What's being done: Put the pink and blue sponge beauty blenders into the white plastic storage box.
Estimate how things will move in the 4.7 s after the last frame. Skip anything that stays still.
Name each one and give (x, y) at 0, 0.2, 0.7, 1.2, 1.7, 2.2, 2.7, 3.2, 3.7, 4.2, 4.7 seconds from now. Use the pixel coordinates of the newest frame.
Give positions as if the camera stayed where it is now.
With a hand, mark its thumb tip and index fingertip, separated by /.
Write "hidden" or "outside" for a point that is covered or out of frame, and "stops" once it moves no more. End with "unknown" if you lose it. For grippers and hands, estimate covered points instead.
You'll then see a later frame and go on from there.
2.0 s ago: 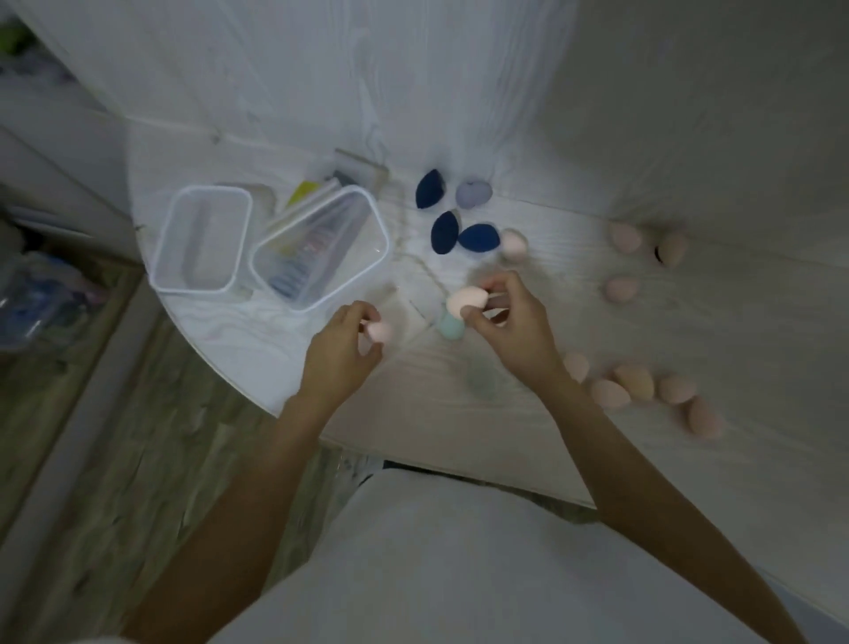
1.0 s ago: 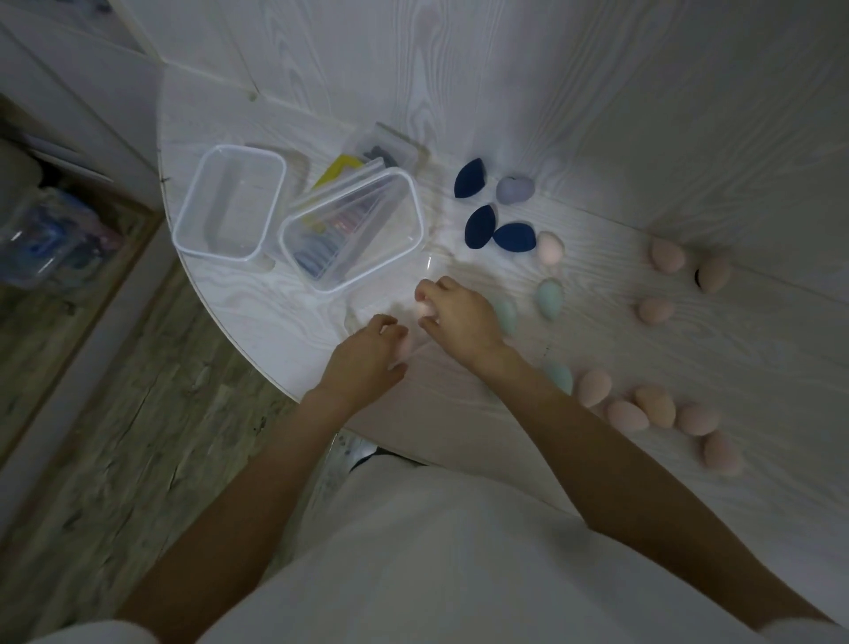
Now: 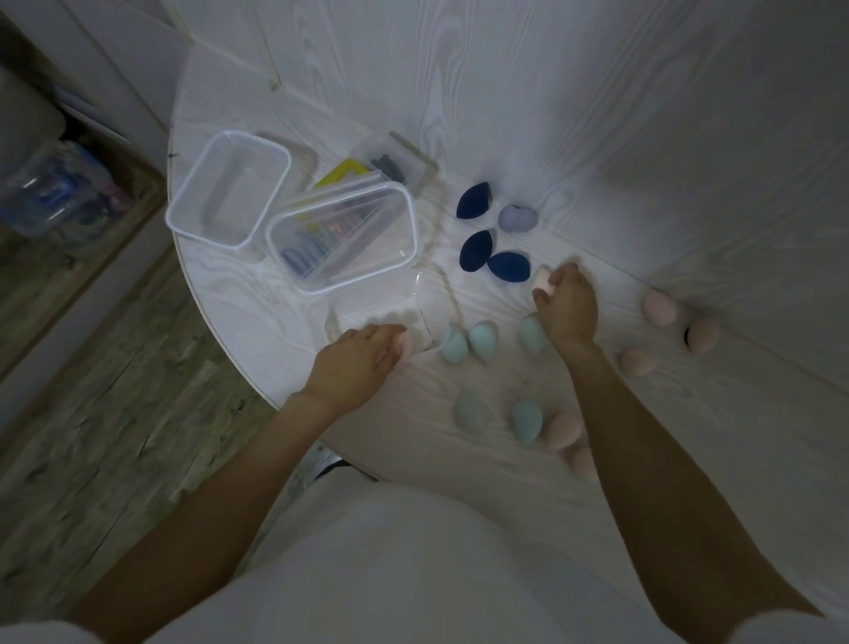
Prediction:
pink sponge blender: (544, 280) (527, 306) (419, 333) (419, 340) (420, 347) stops
pink sponge blender: (562, 429) (562, 429) (562, 429) (562, 429) (562, 429) (562, 429) (601, 433) (343, 336) hidden hidden hidden
pink sponge blender: (584, 462) (584, 462) (584, 462) (584, 462) (584, 462) (584, 462) (604, 464) (472, 339) (397, 317) (362, 334) (363, 340)
left hand: (397, 345)/(400, 325) (402, 345)/(405, 330) (404, 356)/(401, 333) (408, 368)/(402, 333) (408, 369)/(394, 336) (543, 428)/(561, 405) (587, 449)/(612, 413) (332, 352)/(351, 328) (329, 348)/(343, 343) (360, 374)/(339, 345) (368, 390)/(357, 324)
right hand: (540, 293)/(551, 284) (519, 317)/(530, 279) (441, 338)/(434, 342) (420, 332)/(431, 338) (419, 326)/(422, 330) (602, 461)/(599, 444) (593, 473)/(614, 463) (457, 354)/(474, 329) (408, 329)/(394, 301) (363, 329)/(371, 323) (374, 329)/(369, 307)

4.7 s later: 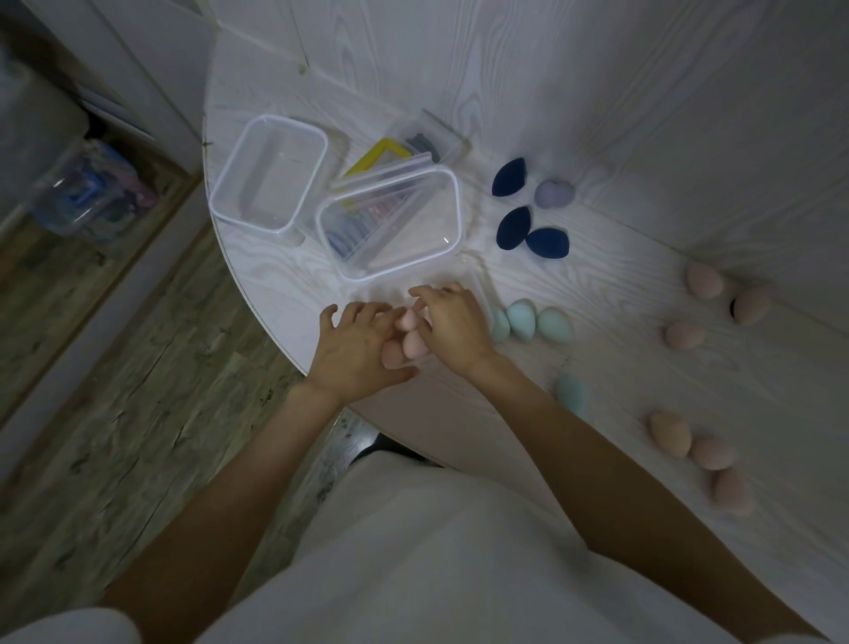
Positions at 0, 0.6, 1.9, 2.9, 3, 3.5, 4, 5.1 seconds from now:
clear storage box with white-rimmed hinged lid: (418, 308) (418, 308) (418, 308) (418, 308) (418, 308) (418, 308) (418, 308) (450, 326)
pink sponge blender: (407, 320) (405, 316) (455, 313) hidden hidden hidden hidden hidden
pink sponge blender: (683, 335) (683, 335) (631, 308) (435, 311) (437, 312) (436, 314) (437, 312) (453, 322)
pink sponge blender: (751, 305) (751, 305) (711, 323) (488, 291) (466, 287) hidden hidden (470, 318)
peach sponge blender: (670, 433) (670, 433) (670, 433) (670, 433) (670, 433) (670, 433) (670, 433) (586, 361)
left hand: (415, 369)/(401, 304) (412, 346)/(396, 301) (641, 322)/(658, 290) (439, 318)/(441, 295) (452, 329)/(440, 294) (447, 356)/(436, 297) (446, 356)/(438, 295) (475, 378)/(450, 307)
right hand: (418, 308)/(411, 287) (417, 315)/(411, 298) (700, 326)/(724, 315) (491, 305)/(500, 280) (476, 304)/(478, 282) (457, 298)/(464, 310) (460, 308)/(467, 319) (575, 376)/(605, 348)

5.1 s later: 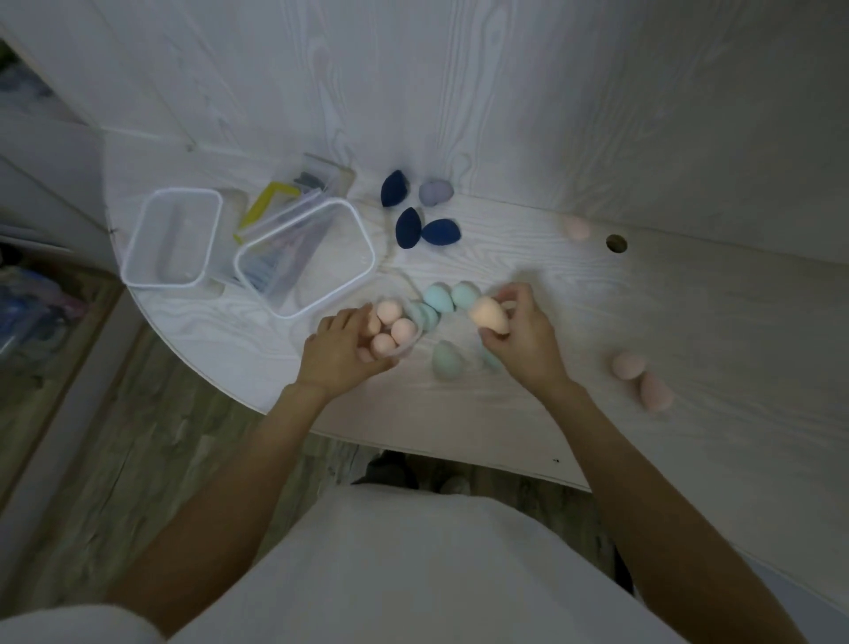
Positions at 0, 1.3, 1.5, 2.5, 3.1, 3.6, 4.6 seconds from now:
peach sponge blender: (490, 315) (377, 306) (379, 303) (398, 284) stops
pink sponge blender: (576, 228) (576, 228) (576, 228) (555, 249) (369, 276) (370, 298) (373, 295)
left hand: (400, 358)/(368, 307) (395, 362)/(368, 315) (396, 362)/(369, 301) (410, 342)/(389, 284) (399, 350)/(377, 312) (397, 358)/(378, 315) (370, 307)/(371, 301)
right hand: (483, 329)/(498, 298) (380, 297)/(382, 300) (389, 294)/(379, 289) (546, 251)/(545, 245) (383, 289)/(372, 270) (398, 308)/(397, 304) (424, 278)/(412, 266)

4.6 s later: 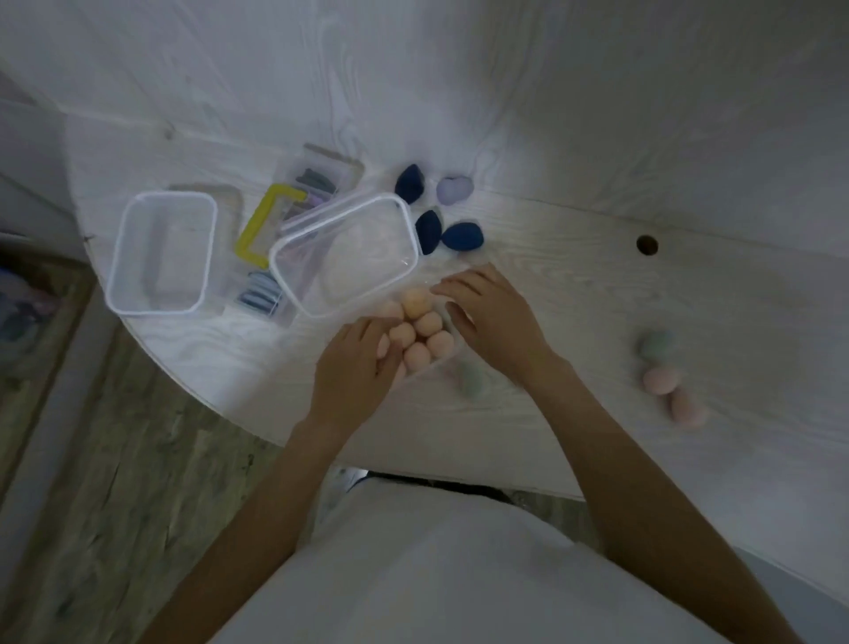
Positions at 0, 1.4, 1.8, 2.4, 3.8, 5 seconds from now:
pink sponge blender: (661, 380) (442, 376) (304, 369) (312, 334) hidden (319, 353)
pink sponge blender: (686, 406) (548, 340) (355, 326) (360, 335) hidden (324, 309)
left hand: (398, 340)/(395, 328) (457, 381)/(423, 362) (322, 369)/(290, 364) (329, 338)/(302, 323) (349, 365)/(349, 349) (384, 373)/(310, 329)
right hand: (454, 303)/(440, 289) (534, 353)/(547, 317) (382, 332)/(363, 323) (384, 340)/(386, 346) (386, 345)/(371, 327) (419, 388)/(405, 338)

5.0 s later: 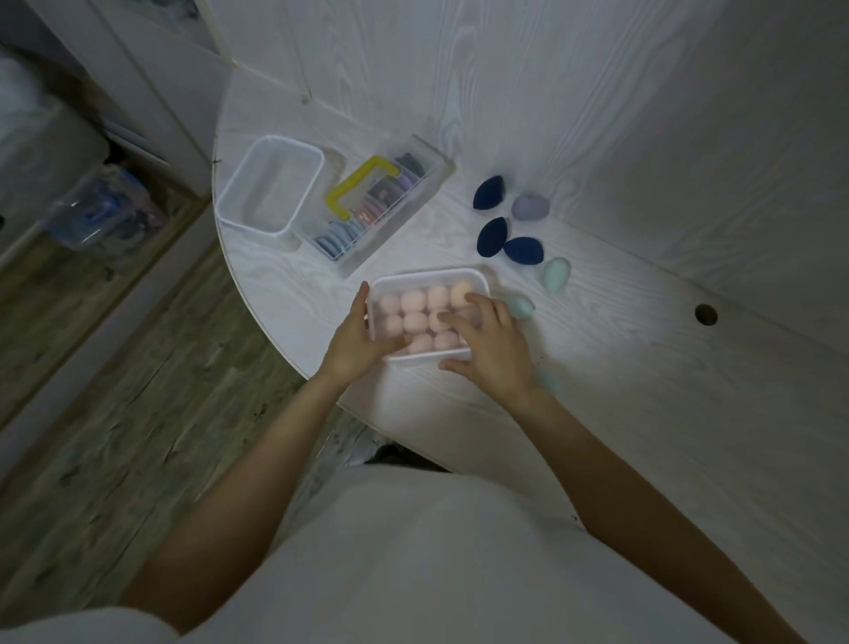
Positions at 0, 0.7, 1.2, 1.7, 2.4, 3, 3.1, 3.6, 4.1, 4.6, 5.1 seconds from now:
clear storage box with white-rimmed hinged lid: (428, 316) (404, 271) (417, 260) (415, 253) (418, 245) stops
clear storage box with white-rimmed hinged lid: (272, 186) (272, 186) (276, 184) (251, 155) (383, 359) (384, 370) (379, 372) (364, 377) (386, 363) (406, 361) (405, 363)
left hand: (416, 338)/(366, 282) (386, 304)/(350, 268) (287, 208)/(241, 168) (288, 191)/(218, 133) (336, 367)/(343, 349) (358, 382)/(343, 385) (334, 362)/(340, 360) (309, 382)/(304, 362) (366, 391)/(329, 363) (372, 353)/(359, 321) (503, 372)/(510, 351)
right hand: (441, 365)/(444, 317) (443, 299)/(420, 262) (369, 256)/(377, 218) (358, 239)/(367, 206) (408, 354)/(421, 290) (381, 440)/(385, 357) (385, 439)/(389, 357) (465, 288)/(433, 312) (465, 248)/(460, 250) (488, 292)/(492, 269) (545, 396)/(567, 379)

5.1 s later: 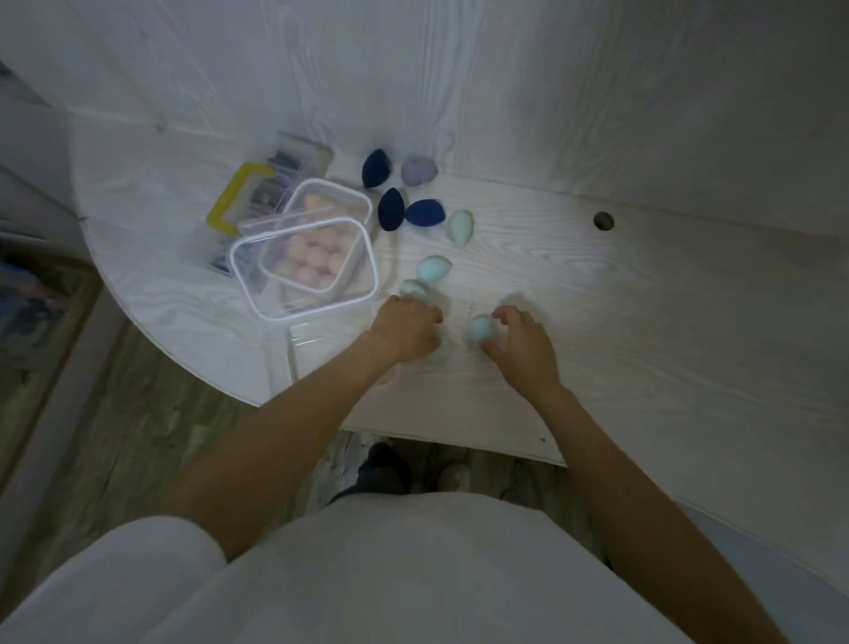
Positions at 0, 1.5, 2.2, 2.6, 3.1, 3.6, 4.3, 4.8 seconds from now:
pale blue-green sponge blender: (414, 289) (414, 289) (414, 289) (420, 298) (363, 368) (368, 363) stops
pale blue-green sponge blender: (434, 268) (434, 268) (434, 268) (434, 268) (434, 268) (433, 269) (381, 346) (392, 356)
pale blue sponge blender: (482, 329) (353, 355) (335, 376) (335, 385) (340, 384) (348, 380) hidden hidden
left hand: (437, 332)/(439, 311) (295, 436)/(310, 408) (320, 394)/(334, 360) (342, 402)/(337, 366) (345, 401)/(342, 363) (343, 397)/(358, 361) (360, 388)/(357, 368) (363, 383)/(358, 360)
right hand: (482, 341)/(496, 318) (362, 358)/(360, 341) (405, 302)/(398, 292) (415, 303)/(423, 272) (368, 362)/(360, 356) (438, 277)/(429, 258) (393, 340)/(377, 337) (387, 351)/(410, 356)

